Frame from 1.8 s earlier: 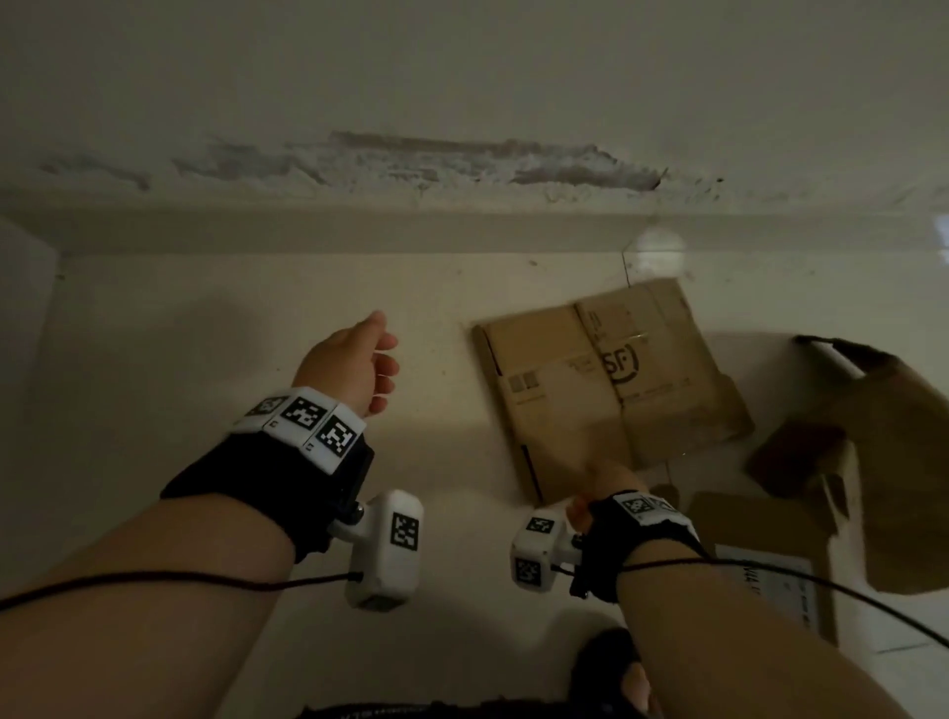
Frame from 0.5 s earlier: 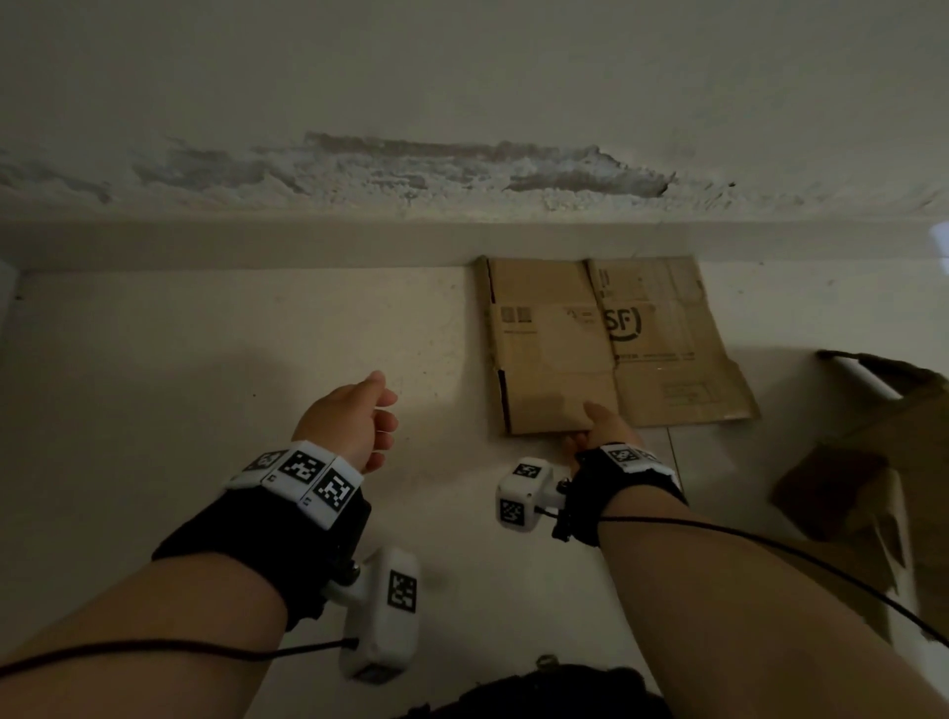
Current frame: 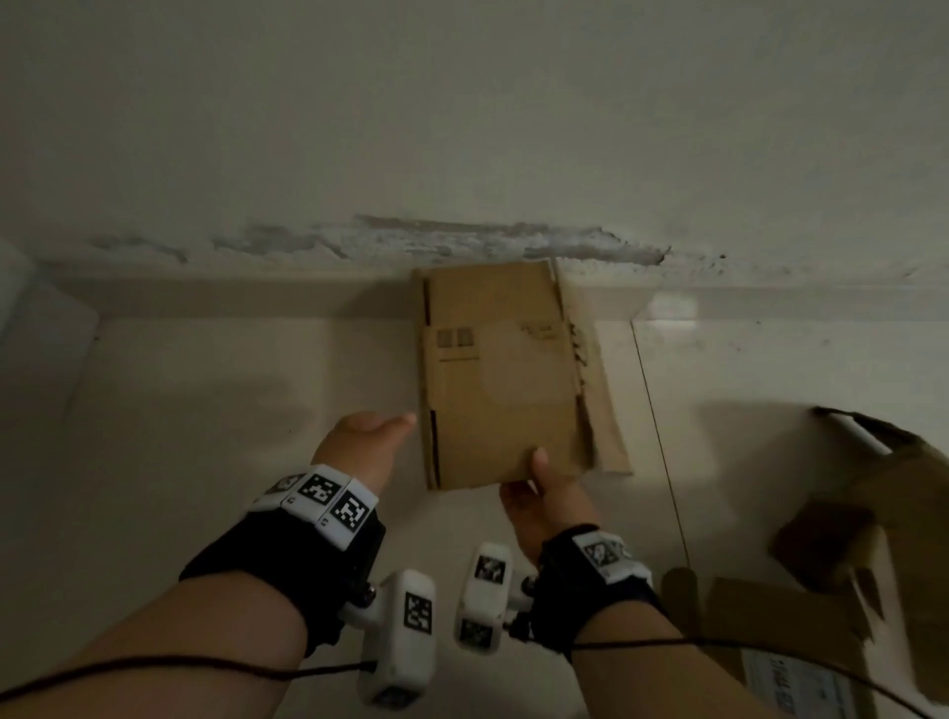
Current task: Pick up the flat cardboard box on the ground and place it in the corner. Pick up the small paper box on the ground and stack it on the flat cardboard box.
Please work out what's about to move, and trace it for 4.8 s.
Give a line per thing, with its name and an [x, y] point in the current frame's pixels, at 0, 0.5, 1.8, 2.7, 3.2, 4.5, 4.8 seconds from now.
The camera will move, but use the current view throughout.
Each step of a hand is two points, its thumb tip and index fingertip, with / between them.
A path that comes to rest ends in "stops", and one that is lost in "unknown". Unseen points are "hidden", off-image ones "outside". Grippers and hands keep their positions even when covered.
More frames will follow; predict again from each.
flat cardboard box with SF logo: [507, 374] [280, 338] [196, 378] [163, 378] stops
small paper box with tabs and white label: [793, 645] [793, 645] [793, 645] [793, 645] [793, 645] [531, 595] [320, 522]
left hand: [420, 408]/[402, 429] [175, 447]/[151, 437] [63, 438]/[112, 470] [101, 453]/[100, 481] [327, 512]/[332, 541] [494, 562]/[468, 487] [418, 645]/[343, 466]
right hand: [533, 452]/[537, 442] [384, 442]/[460, 441] [224, 429]/[249, 414] [263, 447]/[320, 403] [541, 529]/[593, 494] [562, 485]/[574, 465] [402, 420]/[447, 407]

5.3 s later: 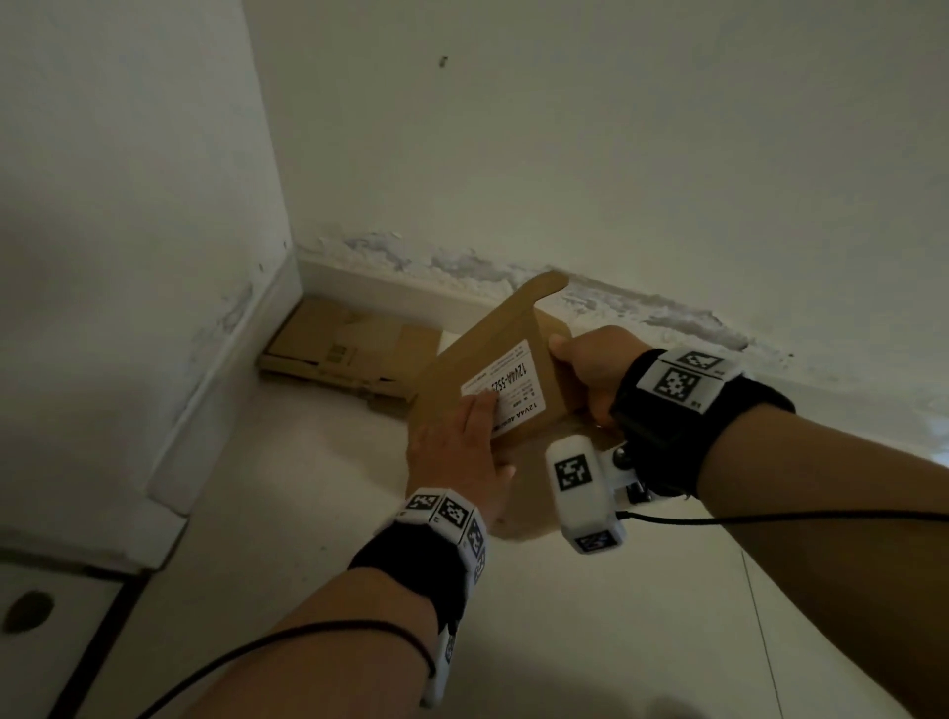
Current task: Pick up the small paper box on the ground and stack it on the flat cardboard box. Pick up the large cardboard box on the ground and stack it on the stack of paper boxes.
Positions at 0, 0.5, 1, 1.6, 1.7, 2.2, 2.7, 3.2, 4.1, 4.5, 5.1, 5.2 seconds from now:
small paper box with tabs and white label: [494, 393] [468, 426] [462, 429] [389, 375] [390, 362] [378, 352] [337, 344] stops
large torn cardboard box with barcode sticker: outside outside outside outside outside outside outside outside outside outside [880, 524] [898, 510]
left hand: [519, 458]/[489, 375] [518, 498]/[465, 396] [441, 437]/[442, 459] [372, 393]/[356, 400] [372, 402]/[359, 410] [369, 413]/[361, 413] [388, 413]/[388, 414] [587, 335]/[589, 339] outside/[921, 488] outside/[923, 508] [881, 495]/[879, 494] [873, 487]/[874, 486]
right hand: [540, 342]/[545, 358] [522, 379]/[511, 328] [520, 328]/[530, 305] [477, 437]/[477, 436] [466, 414]/[465, 409] [436, 374]/[441, 383] [452, 392]/[479, 374] [712, 355]/[707, 343] outside outside outside/[924, 585] [930, 556]/[906, 566]

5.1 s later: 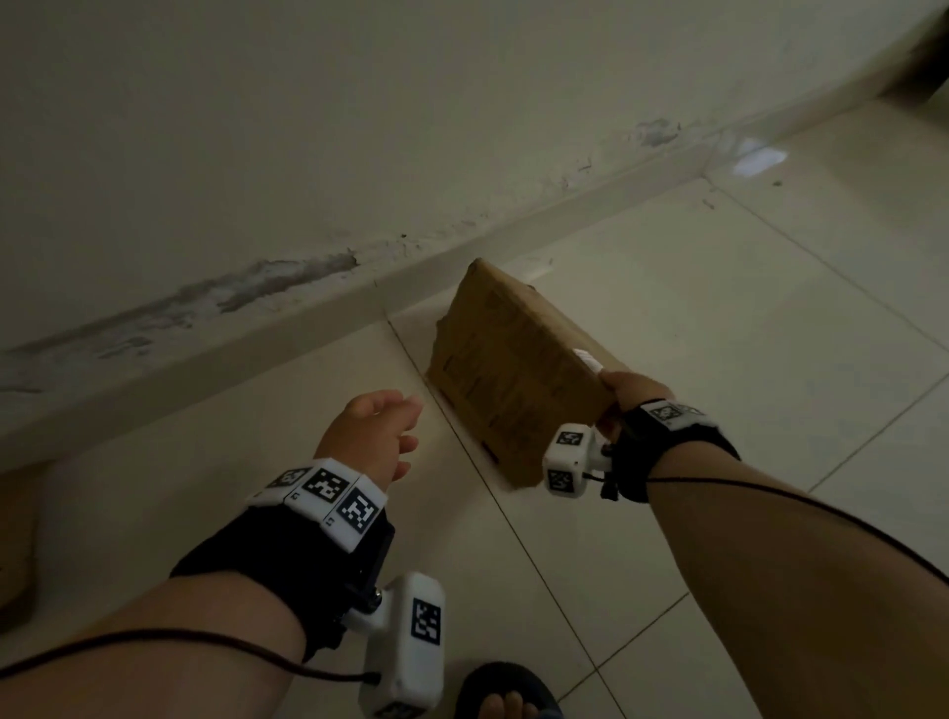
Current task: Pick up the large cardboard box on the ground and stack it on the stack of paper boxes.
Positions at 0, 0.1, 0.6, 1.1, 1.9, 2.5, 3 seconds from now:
large torn cardboard box with barcode sticker: [516, 371] [499, 359] outside hidden hidden hidden hidden
left hand: [413, 394]/[412, 393] [395, 395]/[390, 395] outside/[22, 395] unknown
right hand: [590, 371]/[590, 390] [554, 377]/[553, 394] [212, 434]/[196, 361] unknown

